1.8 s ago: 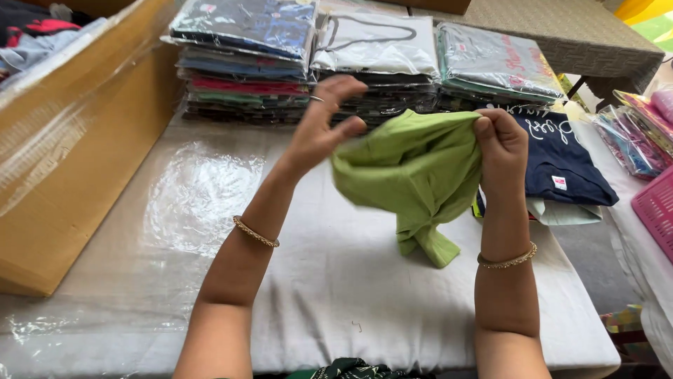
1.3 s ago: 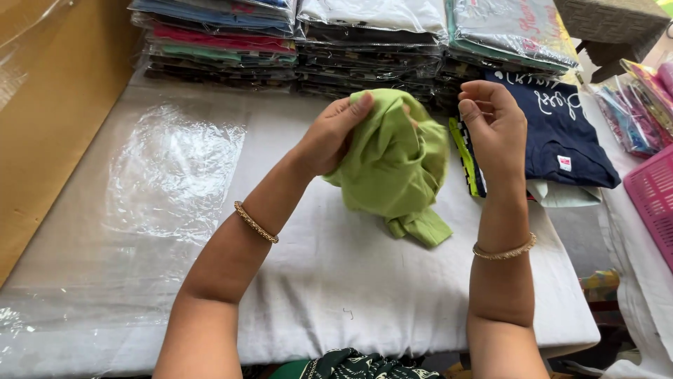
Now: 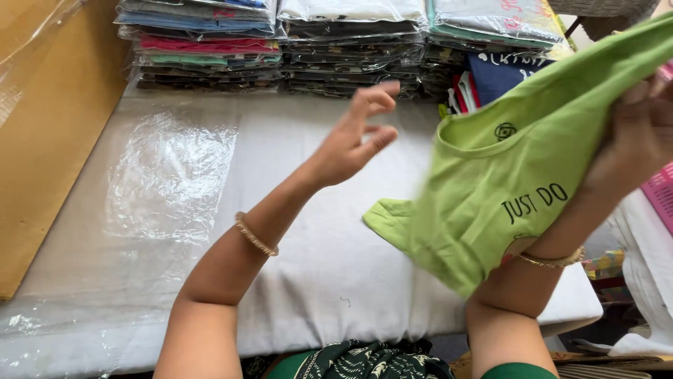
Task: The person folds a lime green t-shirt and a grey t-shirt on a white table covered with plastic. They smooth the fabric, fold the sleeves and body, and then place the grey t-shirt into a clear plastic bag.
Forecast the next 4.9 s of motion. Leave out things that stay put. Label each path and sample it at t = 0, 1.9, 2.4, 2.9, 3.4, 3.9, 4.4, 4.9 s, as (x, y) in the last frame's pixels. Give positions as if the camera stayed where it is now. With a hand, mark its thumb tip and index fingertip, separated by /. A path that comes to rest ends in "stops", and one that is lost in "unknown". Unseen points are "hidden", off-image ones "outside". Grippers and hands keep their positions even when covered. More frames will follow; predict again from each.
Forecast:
lime green t-shirt: (510, 174) (453, 72) (328, 167) (316, 166) (324, 184) (327, 180) (328, 175) (336, 174)
left hand: (394, 136)/(392, 108) outside (158, 106)/(161, 101) (217, 211)/(229, 209) (313, 178)/(315, 156) (252, 118)/(239, 102) (237, 107)/(235, 98) (241, 113)/(240, 100)
right hand: (634, 88)/(626, 75) (515, 137)/(537, 106) (444, 187)/(440, 157) (439, 224)/(432, 218) (343, 199)/(336, 173) (396, 135)/(408, 117) (418, 135)/(410, 124) (420, 131)/(412, 122)

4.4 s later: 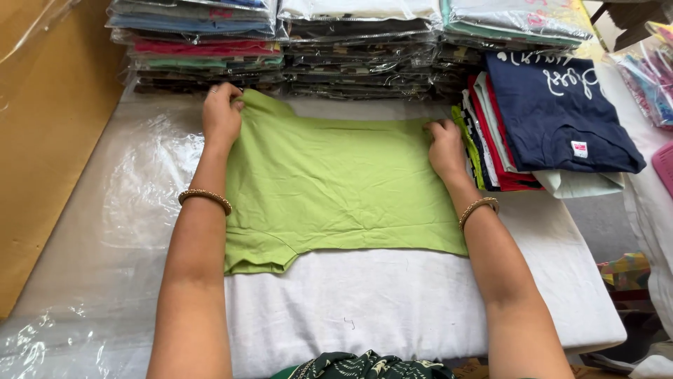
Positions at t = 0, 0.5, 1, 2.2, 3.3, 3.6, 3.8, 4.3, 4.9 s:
lime green t-shirt: (336, 181) (344, 179) (337, 185) (331, 170) (325, 170) (324, 170) (322, 174) (335, 171) (342, 164)
left hand: (239, 103)/(236, 93) (243, 107)/(242, 93) (282, 209)/(278, 174) (229, 195)/(231, 171) (207, 184)/(204, 157) (160, 155)/(163, 131) (255, 174)/(254, 146) (275, 118)/(261, 97) (248, 103)/(252, 96)
right hand: (435, 137)/(427, 124) (437, 133)/(429, 123) (403, 222)/(405, 188) (453, 208)/(450, 193) (434, 202)/(435, 171) (421, 199)/(422, 163) (380, 186)/(381, 148) (395, 137)/(406, 119) (437, 122)/(437, 113)

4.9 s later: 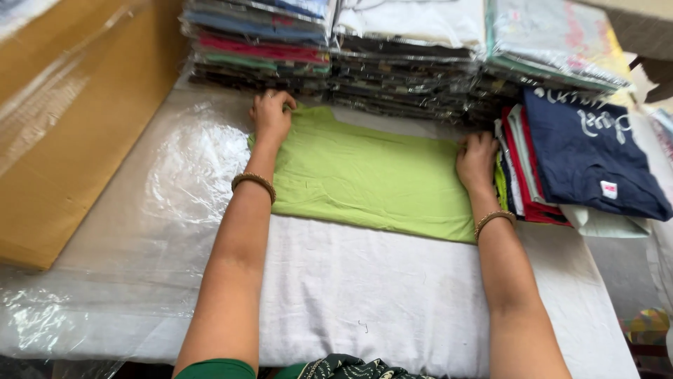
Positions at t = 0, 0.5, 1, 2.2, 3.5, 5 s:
lime green t-shirt: (368, 177) (369, 174) (363, 194) (366, 191) (351, 179) (361, 184)
left hand: (288, 111)/(292, 105) (285, 117)/(290, 112) (280, 135)/(293, 127) (291, 163)/(289, 135) (474, 241)/(481, 236) (468, 235)/(458, 222)
right hand: (462, 148)/(464, 140) (478, 156)/(471, 148) (432, 181)/(431, 164) (457, 172)/(464, 154) (467, 160)/(471, 148) (460, 131)/(457, 128)

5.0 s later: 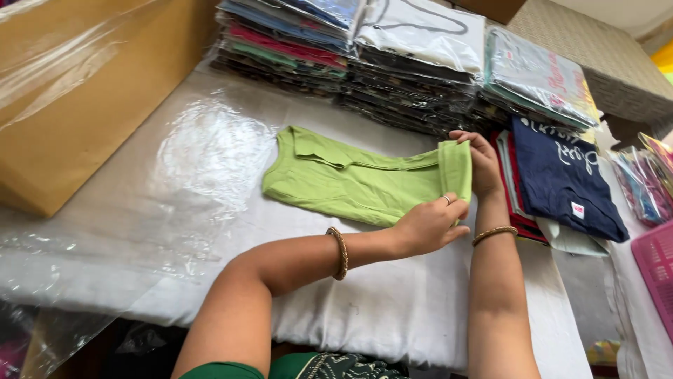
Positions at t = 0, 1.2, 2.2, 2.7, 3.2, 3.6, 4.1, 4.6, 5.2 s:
lime green t-shirt: (368, 181) (328, 161) (434, 198) (405, 142) (379, 186) stops
left hand: (464, 229)/(457, 217) (271, 173)/(265, 168) (374, 173)/(371, 168) (365, 145)/(370, 146) (368, 160)/(370, 142) (374, 178)/(370, 153) (376, 176)/(374, 155) (392, 211)/(400, 188) (389, 206)/(396, 188)
right hand: (461, 145)/(459, 141) (334, 105)/(335, 97) (506, 164)/(513, 148) (449, 184)/(453, 173) (422, 158)/(420, 141) (416, 159)/(426, 148) (426, 161)/(427, 150) (410, 167)/(409, 154) (425, 146)/(422, 138)

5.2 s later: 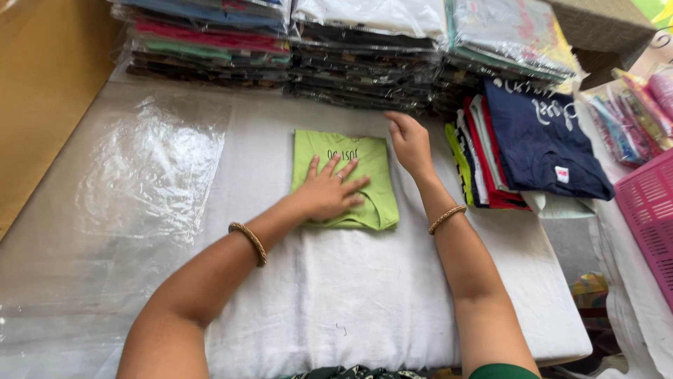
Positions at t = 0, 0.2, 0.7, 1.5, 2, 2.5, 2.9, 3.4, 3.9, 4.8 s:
lime green t-shirt: (345, 179) (344, 186) (350, 180) (381, 190) (624, 137) (596, 132) (577, 126) (582, 133) (585, 146) (583, 128)
left hand: (363, 200)/(367, 176) (336, 162)/(336, 142) (327, 164)/(323, 137) (328, 183)/(328, 158) (552, 79)/(559, 57) (520, 156)/(518, 136) (520, 156)/(520, 141) (507, 159)/(508, 139) (425, 228)/(438, 202) outside
right hand: (393, 124)/(388, 116) (357, 146)/(359, 120) (359, 165)/(357, 140) (395, 185)/(401, 171) (632, 90)/(639, 66) (605, 137)/(616, 126) (564, 135)/(564, 129) (508, 101)/(517, 88) (512, 113)/(517, 100) (270, 274)/(241, 246)

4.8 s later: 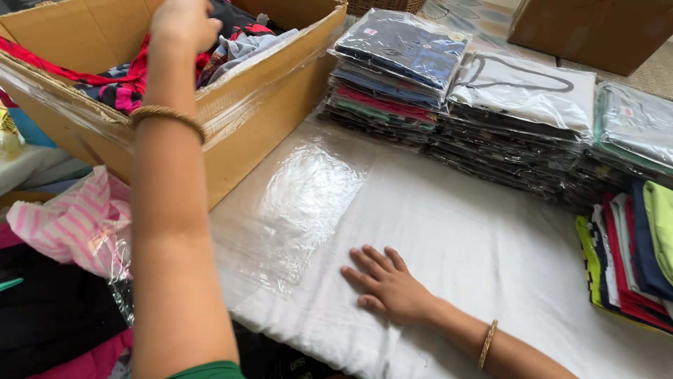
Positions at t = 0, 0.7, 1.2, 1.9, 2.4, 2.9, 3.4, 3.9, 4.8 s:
grey t-shirt: (250, 51) (272, 45) (362, 52) (471, 229) (455, 226) (484, 200) (427, 237) (433, 228) (433, 228)
left hand: (218, 23)/(209, 9) (253, 43)/(247, 38) outside (419, 192)/(420, 180) (425, 206)/(432, 183) (417, 105)/(408, 105) (332, 98)/(317, 97) (337, 88)/(321, 81) (445, 210)/(464, 178)
right hand: (357, 300)/(343, 267) (357, 301)/(342, 270) (370, 284)/(372, 244) (615, 203)/(618, 207) (495, 214)/(494, 204) (616, 207)/(630, 194) outside (633, 239)/(660, 214) outside

